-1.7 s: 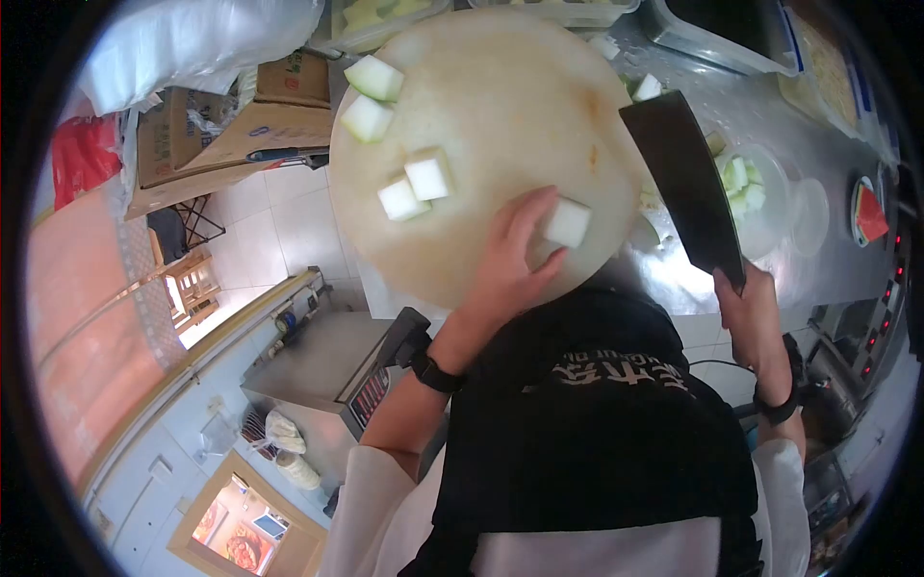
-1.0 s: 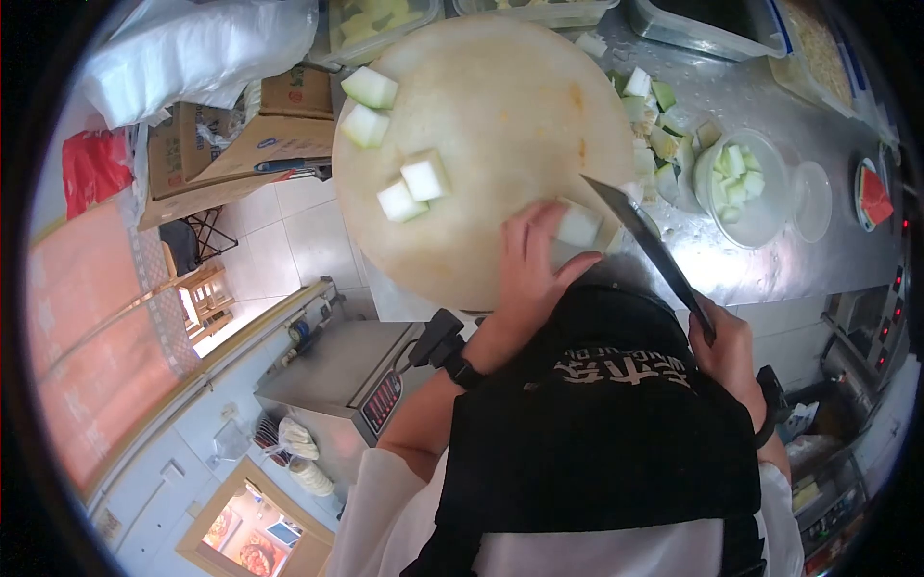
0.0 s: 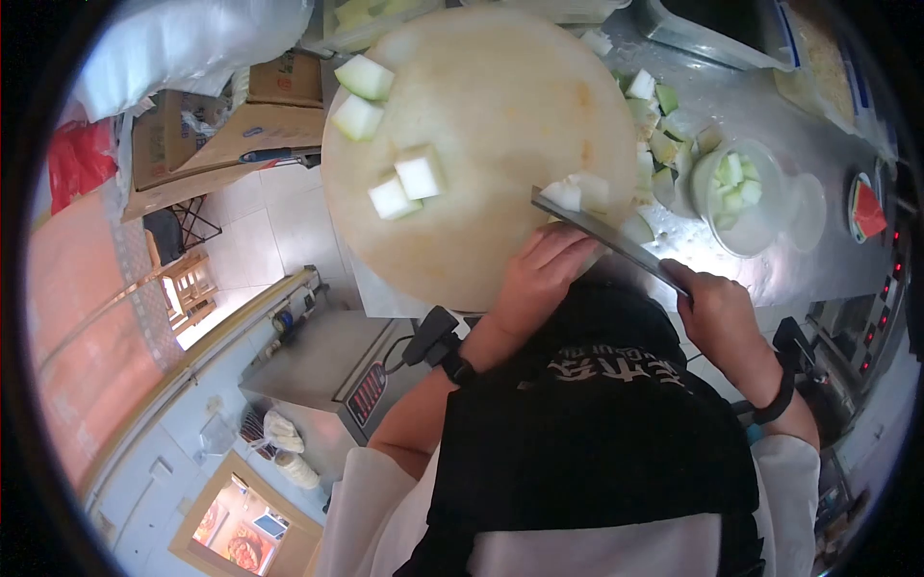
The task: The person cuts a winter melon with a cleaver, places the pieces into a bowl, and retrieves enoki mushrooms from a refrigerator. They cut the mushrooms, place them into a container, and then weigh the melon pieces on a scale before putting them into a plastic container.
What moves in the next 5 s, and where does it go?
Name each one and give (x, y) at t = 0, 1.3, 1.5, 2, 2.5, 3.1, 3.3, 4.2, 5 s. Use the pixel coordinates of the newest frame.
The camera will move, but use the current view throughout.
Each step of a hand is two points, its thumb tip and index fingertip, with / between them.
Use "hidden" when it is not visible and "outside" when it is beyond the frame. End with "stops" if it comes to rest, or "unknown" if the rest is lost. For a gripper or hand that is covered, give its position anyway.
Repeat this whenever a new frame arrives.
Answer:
cleaver: (614, 242) (807, 297) (800, 285) (806, 273) stops
winter melon chunk: (572, 231) (497, 205) (497, 205) (497, 205) (497, 205) (497, 205) (492, 203) (413, 162) (427, 163)
winter melon chunk: (419, 175) (419, 175) (419, 175) (419, 175) (419, 175) (419, 175) (423, 179) (382, 174) (388, 160)
winter melon chunk: (393, 198) (393, 198) (393, 198) (393, 198) (393, 198) (393, 198) (394, 202) hidden (374, 190)
winter melon trimmings: (575, 193) (646, 227) (642, 223) (647, 226) hidden hidden hidden hidden hidden
left hand: (576, 262)/(594, 241) (659, 251)/(633, 191) (637, 203)/(580, 155) (646, 186)/(612, 131) (653, 244)/(676, 226) (405, 263)/(332, 244) (443, 234)/(370, 190) (397, 196)/(306, 143) (405, 196)/(370, 136)
right hand: (686, 296)/(671, 269) (773, 333)/(790, 322) (775, 310)/(790, 301) (805, 271)/(819, 254) (752, 254)/(750, 245) (549, 252)/(527, 203) (499, 250)/(474, 203) (355, 90)/(327, 56) (388, 139)/(364, 102)

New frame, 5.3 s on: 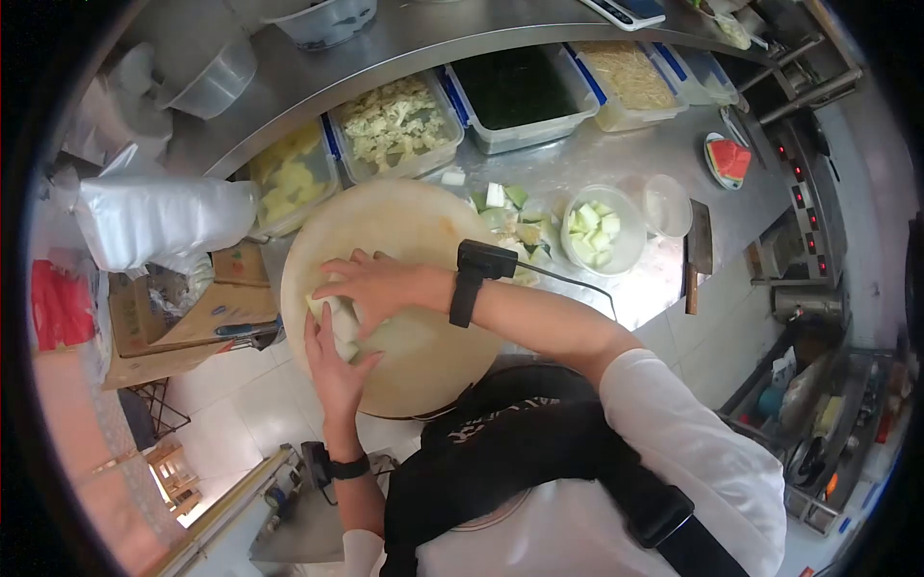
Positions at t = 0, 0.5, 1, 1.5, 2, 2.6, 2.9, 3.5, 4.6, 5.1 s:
winter melon chunk: (365, 316) (374, 332) (382, 349) (385, 339) (338, 299) (338, 301) (338, 301) hidden hidden hidden
winter melon chunk: (344, 326) (352, 333) (357, 339) (357, 339) (318, 307) (318, 310) (318, 310) hidden hidden hidden
winter melon chunk: (346, 349) (347, 351) (356, 364) (333, 353) (314, 343) (292, 331) hidden hidden hidden hidden
winter melon chunk: hidden hidden hidden hidden (315, 270) (302, 289) (302, 289) hidden hidden hidden
winter melon chunk: (318, 304) (330, 302) (333, 304) (337, 297) (304, 270) (309, 261) (309, 261) hidden hidden hidden
steel refrigerator door: (410, 559) (410, 559) (410, 559) (410, 559) (410, 559) (410, 559) (410, 559) (410, 559) (436, 479) (382, 401)
left hand: (369, 350)/(325, 306) (367, 346)/(325, 309) (380, 369)/(341, 317) (353, 358)/(312, 321) (338, 319)/(306, 293) (381, 406)/(353, 389) (434, 460)/(397, 463) outside (541, 548)/(535, 546) (498, 544)/(494, 542)
right hand: (364, 329)/(325, 296) (376, 341)/(323, 307) (376, 365)/(353, 312) (391, 358)/(359, 307) (343, 321)/(301, 277) (467, 366)/(440, 343) (473, 352)/(446, 338) (509, 516)/(495, 515) (499, 556)/(494, 554) (449, 539)/(446, 536)

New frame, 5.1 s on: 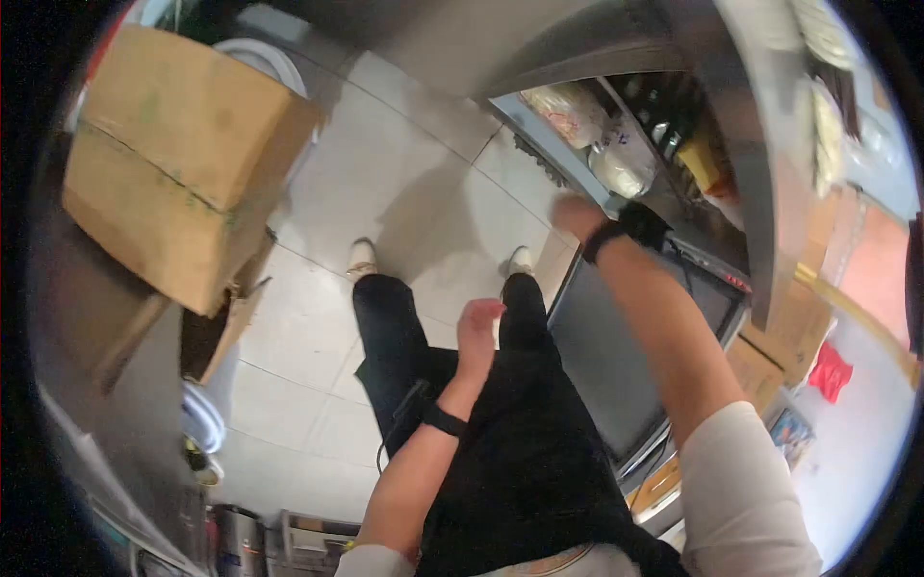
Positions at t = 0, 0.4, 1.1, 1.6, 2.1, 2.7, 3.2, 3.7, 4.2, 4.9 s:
bag of yellow food with red print: (567, 111) (567, 111) (552, 102) stops
clear mushroom bag with blue print: (622, 162) (622, 155) (613, 140) (613, 140) (622, 150) (617, 151) (626, 156) stops
left hand: (489, 309)/(496, 305) (553, 346)/(556, 338) (538, 330)/(540, 319) (535, 324)/(536, 314) (534, 321)/(536, 311) (533, 318)/(536, 308) stops
right hand: (559, 222)/(561, 221) (596, 153)/(598, 150) (554, 133)/(582, 107) (546, 97)/(552, 94) (631, 168)/(644, 158) (629, 183)/(628, 182) (634, 181)/(636, 172) (632, 188)/(638, 172) (638, 184)/(642, 176) (657, 172)/(654, 171)

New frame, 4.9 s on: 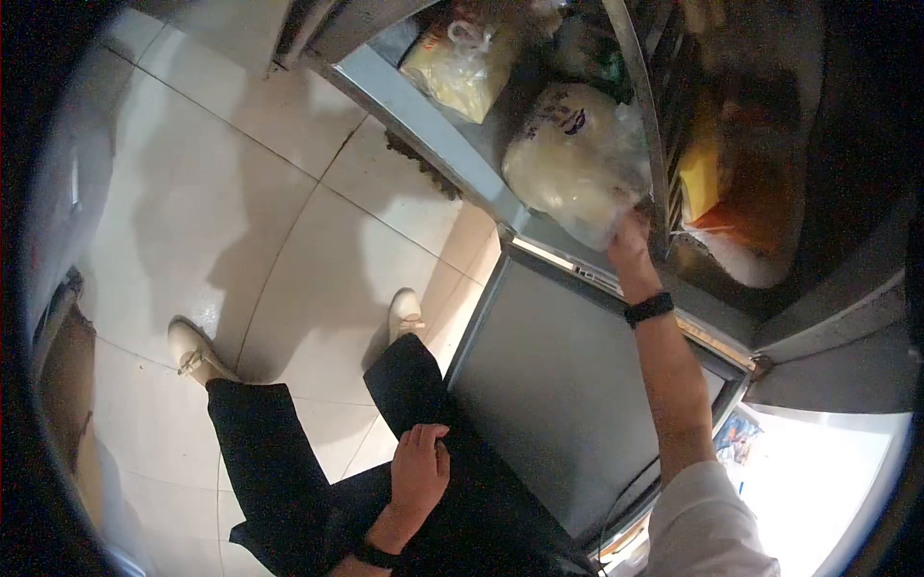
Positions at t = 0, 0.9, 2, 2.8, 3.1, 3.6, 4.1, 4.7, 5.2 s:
steel refrigerator door: (585, 397) (585, 397) (585, 397) (590, 394) (664, 268) (664, 268) (664, 268) hidden hidden
enoki mushroom bunch: hidden (440, 369) outside hidden hidden outside (653, 563) (641, 552) (634, 558)
left hand: (440, 445)/(441, 431) (402, 450)/(393, 361) outside/(468, 556) unknown
right hand: (622, 189)/(613, 186) (473, 437)/(514, 362) (581, 408)/(574, 395) (595, 576)/(590, 564) unknown

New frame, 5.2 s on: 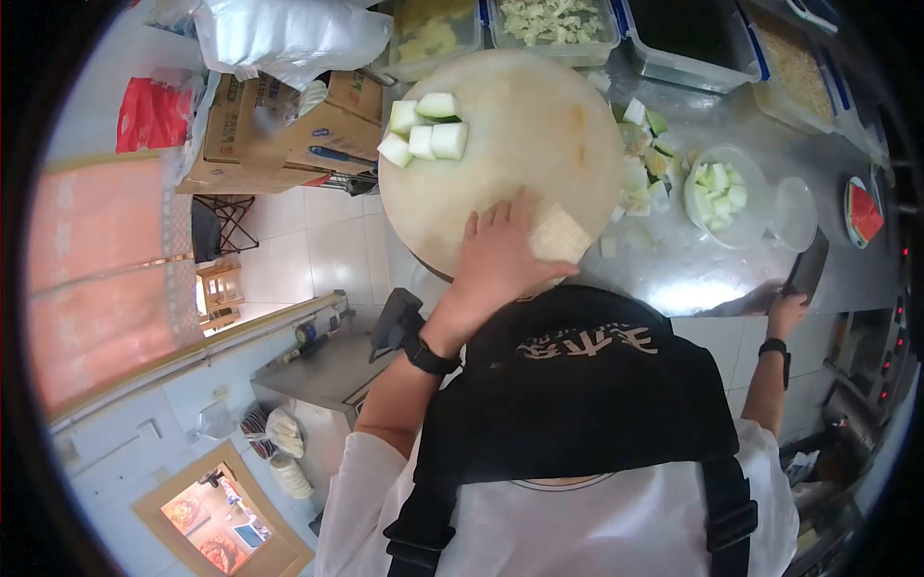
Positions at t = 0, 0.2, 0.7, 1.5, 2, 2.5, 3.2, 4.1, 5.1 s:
cleaver: (806, 271) (801, 282) (680, 279) (579, 230) (578, 220) (578, 220) (566, 192) (812, 273) hidden
enoki mushroom bunch: (541, 239) (536, 239) (547, 215) (548, 228) (547, 232) (547, 231) (549, 227) (512, 212) (409, 48)
left hand: (560, 267)/(522, 191) (557, 269)/(519, 201) (572, 240)/(536, 176) (571, 255)/(530, 201) (573, 254)/(531, 193) (571, 251)/(534, 185) (572, 248)/(535, 182) (522, 216)/(511, 168) (213, 101)/(281, 50)
right hand: (781, 293)/(799, 298) (781, 304)/(797, 308) (697, 331)/(710, 304) (653, 310)/(656, 275) (646, 295)/(651, 261) (644, 291)/(652, 264) (626, 255)/(636, 235) (794, 291)/(804, 290) outside/(356, 34)

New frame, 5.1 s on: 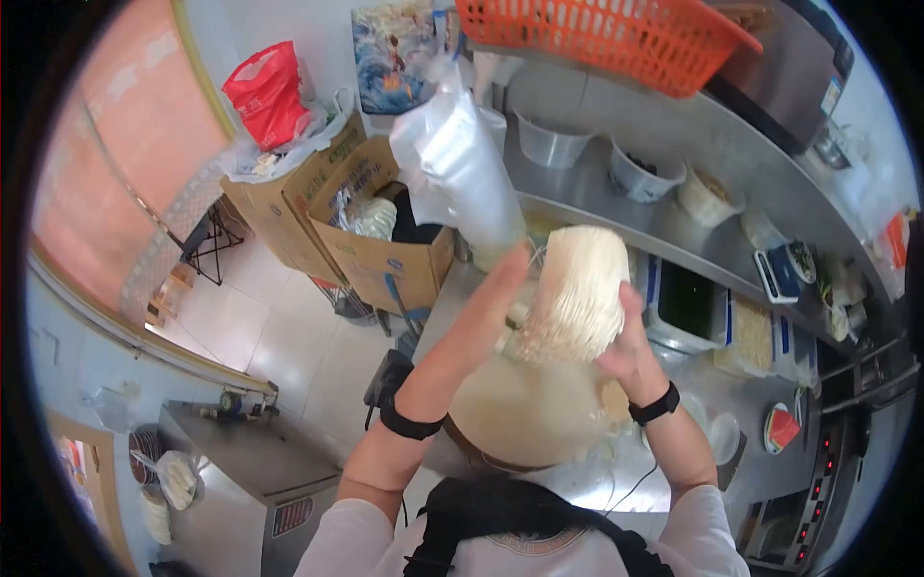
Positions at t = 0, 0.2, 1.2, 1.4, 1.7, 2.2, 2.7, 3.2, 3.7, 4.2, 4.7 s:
enoki mushroom bunch: (577, 293) (579, 201) (550, 126) stops
enoki root end: (615, 402) (615, 402) (615, 402) (615, 402) (615, 402) (615, 402) (615, 402) (642, 391) (657, 412) stops
left hand: (524, 261)/(548, 254) (464, 242)/(501, 236) (441, 368)/(449, 383) (451, 364)/(453, 385) (510, 401)/(497, 421) (630, 453)/(635, 439) (544, 431)/(526, 403) (636, 395)/(618, 371) (582, 440)/(573, 409) (640, 432)/(642, 419) (463, 422)/(455, 413)
right hand: (622, 279)/(567, 268) (621, 178)/(565, 174) (566, 101)/(572, 90) (547, 157)/(539, 151) (552, 422)/(544, 416) (632, 493)/(628, 488) (696, 470)/(692, 468) (695, 464)/(691, 462) (690, 474)/(686, 472) (663, 414)/(660, 404) (591, 354)/(614, 343)

